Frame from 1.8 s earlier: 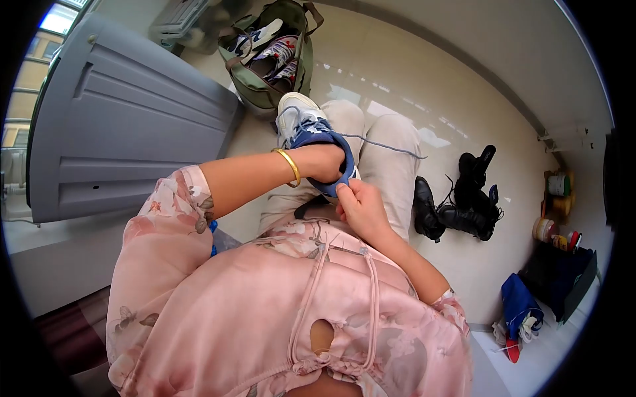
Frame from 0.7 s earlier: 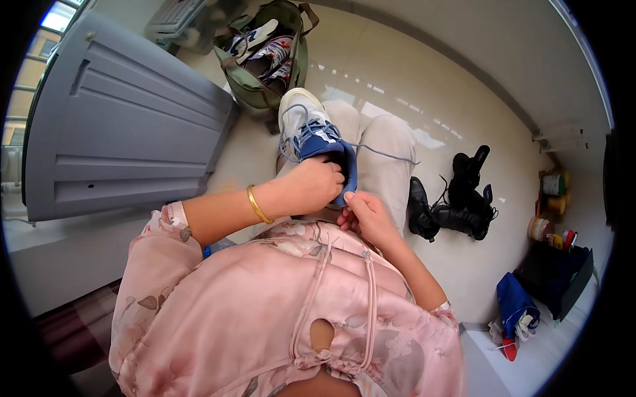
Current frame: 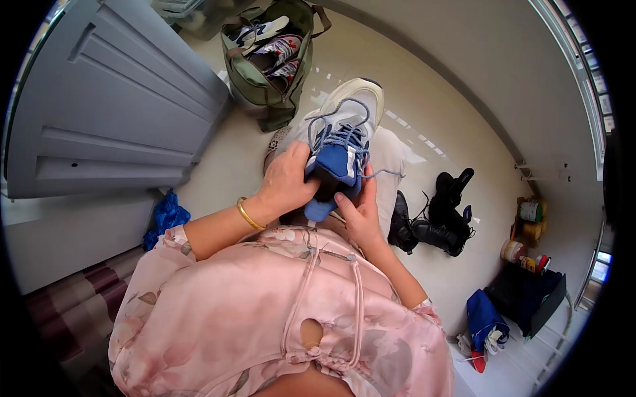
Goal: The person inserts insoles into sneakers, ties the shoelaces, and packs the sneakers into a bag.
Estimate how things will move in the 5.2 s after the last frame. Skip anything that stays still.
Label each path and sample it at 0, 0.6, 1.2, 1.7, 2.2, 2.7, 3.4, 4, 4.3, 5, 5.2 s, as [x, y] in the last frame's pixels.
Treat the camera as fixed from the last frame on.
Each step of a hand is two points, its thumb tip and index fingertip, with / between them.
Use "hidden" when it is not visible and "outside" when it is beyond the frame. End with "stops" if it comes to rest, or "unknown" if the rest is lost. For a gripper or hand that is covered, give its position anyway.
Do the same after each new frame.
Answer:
blue and white sneaker: [343, 144] [373, 172] [378, 178] [383, 180] [389, 173] [387, 174] [378, 174] [382, 167] [378, 172] [380, 159] [374, 159]
left hand: [313, 175]/[306, 159] [339, 179]/[345, 166] [341, 174]/[347, 166] [351, 183]/[373, 177] [365, 219]/[379, 208] [359, 195]/[367, 168] [360, 149]/[359, 151] [335, 86]/[337, 88] [350, 135]/[351, 107] [350, 189]/[356, 185] [348, 188]/[353, 185]
right hand: [338, 193]/[359, 157] [400, 206]/[388, 198] [404, 217]/[395, 227] [400, 225]/[386, 225] [393, 234]/[380, 235] [415, 224]/[411, 230] [366, 204]/[372, 193] [368, 204]/[370, 190] [367, 205]/[372, 191] [366, 187]/[369, 184] [365, 184]/[368, 182]

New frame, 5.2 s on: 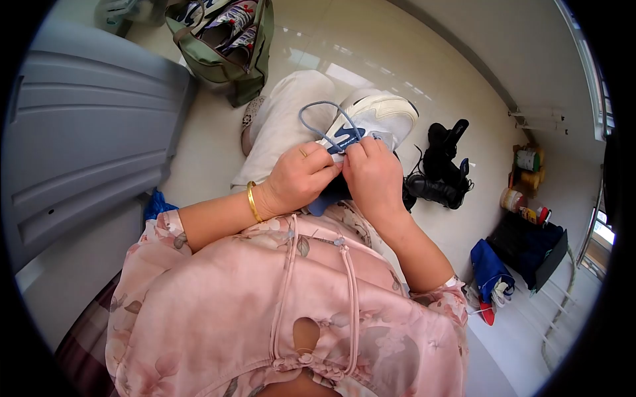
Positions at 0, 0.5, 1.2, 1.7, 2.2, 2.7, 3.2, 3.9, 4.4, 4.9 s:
blue and white sneaker: [358, 134] [361, 148] [366, 151] [376, 158] [374, 159] [377, 160] [371, 144] [363, 134] stops
left hand: [331, 172]/[337, 170] [334, 170]/[335, 171] [325, 167]/[329, 165] [330, 172]/[334, 168] [325, 169]/[324, 168] [333, 164]/[347, 153] [346, 160]/[363, 151] [343, 167]/[358, 162] [343, 163]/[357, 154] [343, 159]/[351, 160]
right hand: [351, 164]/[355, 162] [398, 212]/[404, 209] [385, 209]/[394, 209] [404, 261]/[407, 263] [424, 234]/[416, 247] [477, 216]/[472, 214] [352, 185]/[370, 174] [357, 182]/[368, 173] [355, 180]/[369, 167] [396, 185]/[393, 186]

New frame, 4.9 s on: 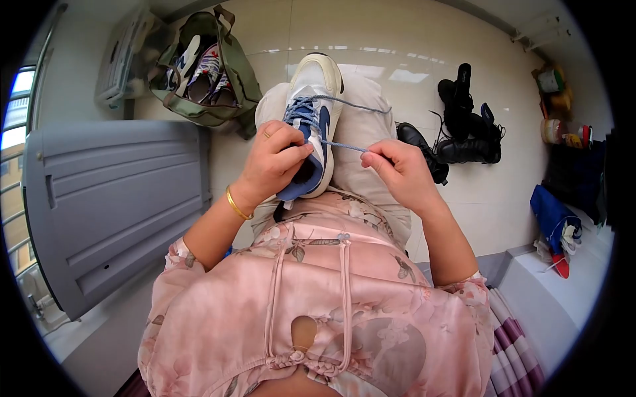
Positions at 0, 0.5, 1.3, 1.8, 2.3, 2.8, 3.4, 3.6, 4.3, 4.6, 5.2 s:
blue and white sneaker: [312, 121] [316, 119] [293, 133] [299, 128] [297, 128] [296, 128] [296, 128] [297, 127] [297, 127] [293, 130] [302, 128]
left hand: [306, 152]/[308, 151] [317, 157]/[324, 153] [286, 147]/[283, 138] [278, 140]/[286, 137] [278, 145]/[286, 139] [278, 147]/[287, 141] [276, 146]/[286, 142] [282, 148]/[288, 143] [279, 138]/[286, 142] [260, 139]/[260, 145] [283, 138]/[283, 149]
right hand: [367, 158]/[369, 161] [529, 127]/[513, 151] [304, 94]/[297, 71] [289, 137]/[289, 129] [293, 150]/[291, 142] [288, 147]/[290, 144] [285, 150]/[287, 148] [290, 149]/[293, 150] [287, 150]/[285, 142] [307, 151]/[291, 121] [310, 152]/[315, 113]

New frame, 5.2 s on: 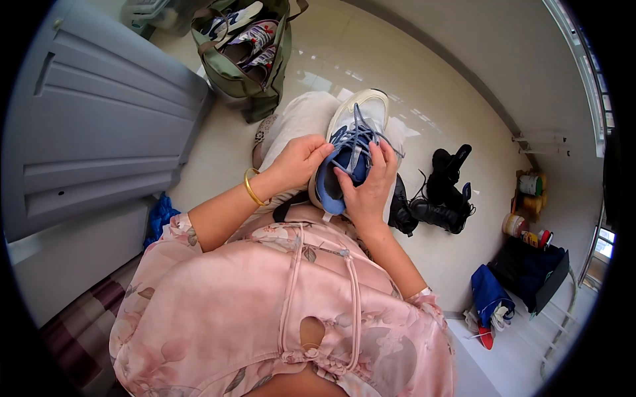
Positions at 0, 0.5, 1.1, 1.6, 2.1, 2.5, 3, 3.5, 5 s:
blue and white sneaker: [351, 147] [351, 146] [350, 149] [352, 152] [363, 153] [369, 154] [354, 141] stops
left hand: [330, 147]/[320, 156] [252, 107]/[251, 126] [247, 98]/[241, 92] [364, 130]/[364, 123] [405, 101]/[413, 98] [471, 91]/[493, 60] [371, 172]/[371, 168] [359, 166]/[356, 162] [367, 175]/[359, 172]
right hand: [345, 170]/[374, 142] [351, 169]/[376, 144] [351, 184]/[372, 159] [357, 169]/[374, 157] [359, 166]/[372, 161] [358, 178]/[371, 163] [367, 173]/[364, 167] [370, 168]/[365, 160] [370, 172]/[367, 163]

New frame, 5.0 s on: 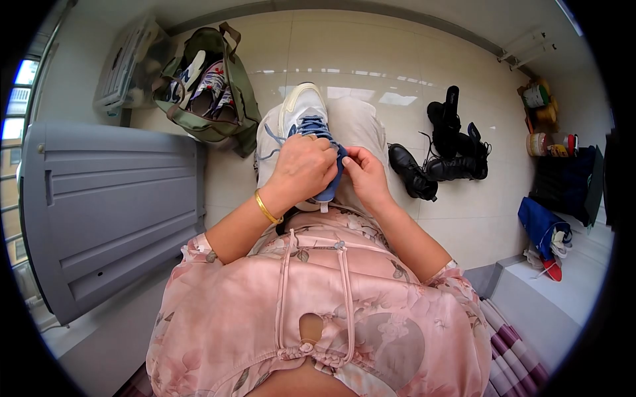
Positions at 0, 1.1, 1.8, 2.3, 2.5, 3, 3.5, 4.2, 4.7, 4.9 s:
blue and white sneaker: [312, 139] [305, 144] [314, 143] [317, 149] [330, 159] [315, 148] [312, 147] [301, 150] [306, 151] [307, 154]
left hand: [335, 163]/[326, 164] [292, 166]/[275, 118] [313, 164]/[318, 152] [313, 157]/[326, 131] [314, 155]/[330, 133] [321, 166]/[332, 156] [289, 157]/[286, 157] [249, 136]/[238, 138] [293, 121]/[300, 104] [312, 124]/[318, 117]
right hand: [343, 159]/[338, 151] [465, 119]/[459, 121] [338, 178]/[338, 144] [340, 167]/[356, 167] [354, 146]/[367, 164] [341, 159]/[349, 172] [351, 154]/[353, 166] [380, 131]/[384, 129] [346, 110]/[340, 101] [323, 112]/[313, 101]

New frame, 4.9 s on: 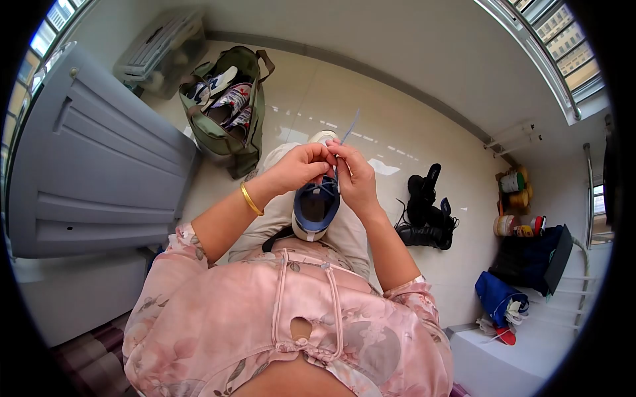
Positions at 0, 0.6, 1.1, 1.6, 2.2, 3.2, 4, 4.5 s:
left hand: [329, 165]/[334, 161] [320, 169]/[319, 163] [270, 163]/[281, 169] [285, 150]/[297, 162] [311, 154]/[313, 168] [323, 170]/[327, 170] [325, 179]/[324, 183] [321, 174]/[322, 177]
right hand: [340, 158]/[336, 148] [336, 162]/[333, 160] [363, 168]/[370, 175] [349, 178]/[347, 191] [354, 169]/[351, 173] [334, 167]/[335, 167] [328, 155]/[325, 151] [324, 181]/[326, 174]

